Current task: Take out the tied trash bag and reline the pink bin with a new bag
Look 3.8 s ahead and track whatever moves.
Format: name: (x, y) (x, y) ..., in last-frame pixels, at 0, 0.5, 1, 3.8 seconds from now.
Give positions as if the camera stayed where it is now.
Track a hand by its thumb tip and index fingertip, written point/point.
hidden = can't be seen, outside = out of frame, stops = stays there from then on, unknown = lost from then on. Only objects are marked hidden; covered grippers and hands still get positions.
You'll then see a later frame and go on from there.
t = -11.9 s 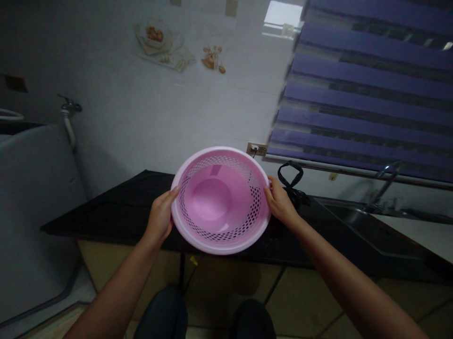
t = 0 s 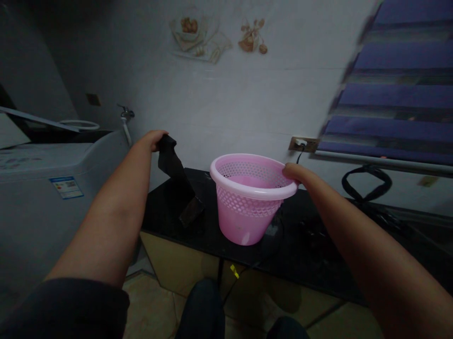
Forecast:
empty black trash bag: (177, 177) (176, 168) (176, 159) (179, 139)

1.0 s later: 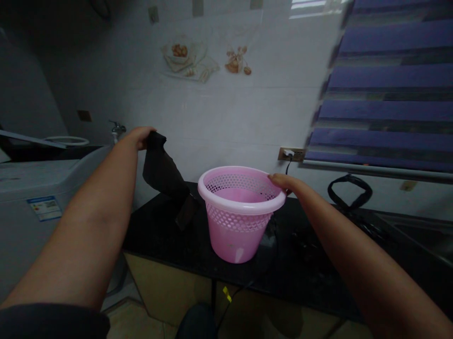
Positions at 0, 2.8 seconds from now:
empty black trash bag: (164, 174) (167, 154)
left hand: (165, 125)/(156, 133) (166, 95)/(162, 98)

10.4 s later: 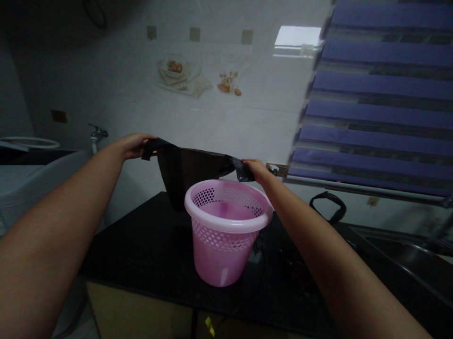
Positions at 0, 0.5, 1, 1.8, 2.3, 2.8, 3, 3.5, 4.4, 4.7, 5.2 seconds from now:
empty black trash bag: (195, 168) (197, 167) (205, 167) (216, 168) (222, 169) (231, 170) (235, 171) (236, 174) (229, 183) (228, 187) (225, 188)
left hand: (157, 141)/(161, 142) (163, 142)/(166, 145) (169, 147)/(172, 149) (180, 151)/(182, 152) (188, 153)/(188, 155) (195, 154)/(195, 155) (198, 155)/(198, 156) (199, 156)/(201, 155) (182, 173)/(185, 172) (178, 184)/(181, 183) (175, 195)/(177, 192)
right hand: (242, 164)/(236, 162) (246, 162)/(240, 162) (249, 158)/(247, 164) (260, 164)/(255, 165) (267, 166)/(262, 165) (277, 167)/(273, 166) (281, 168)/(277, 166) (283, 170)/(281, 169) (278, 191)/(272, 182) (276, 201)/(270, 190) (276, 208)/(270, 195)

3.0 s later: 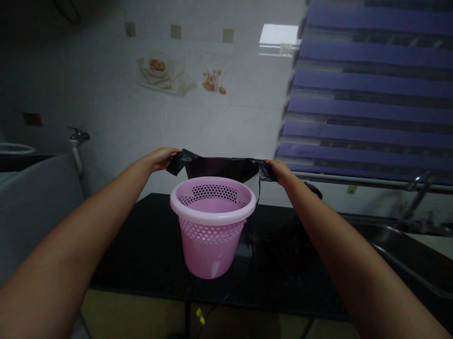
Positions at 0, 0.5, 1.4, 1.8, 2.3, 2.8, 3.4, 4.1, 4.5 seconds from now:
empty black trash bag: (220, 168) (222, 170) (214, 179) (213, 183) (211, 184) (211, 184) (210, 186) stops
left hand: (183, 153)/(183, 154) (184, 155)/(186, 153) (167, 172)/(170, 170) (164, 182)/(166, 181) (161, 193)/(162, 190) (161, 201)/(163, 199) (159, 211)/(161, 209) (159, 217)/(159, 215) (159, 218)/(159, 216)
right hand: (264, 162)/(261, 161) (266, 165)/(264, 163) (261, 184)/(256, 176) (260, 194)/(254, 183) (259, 200)/(255, 188) unknown

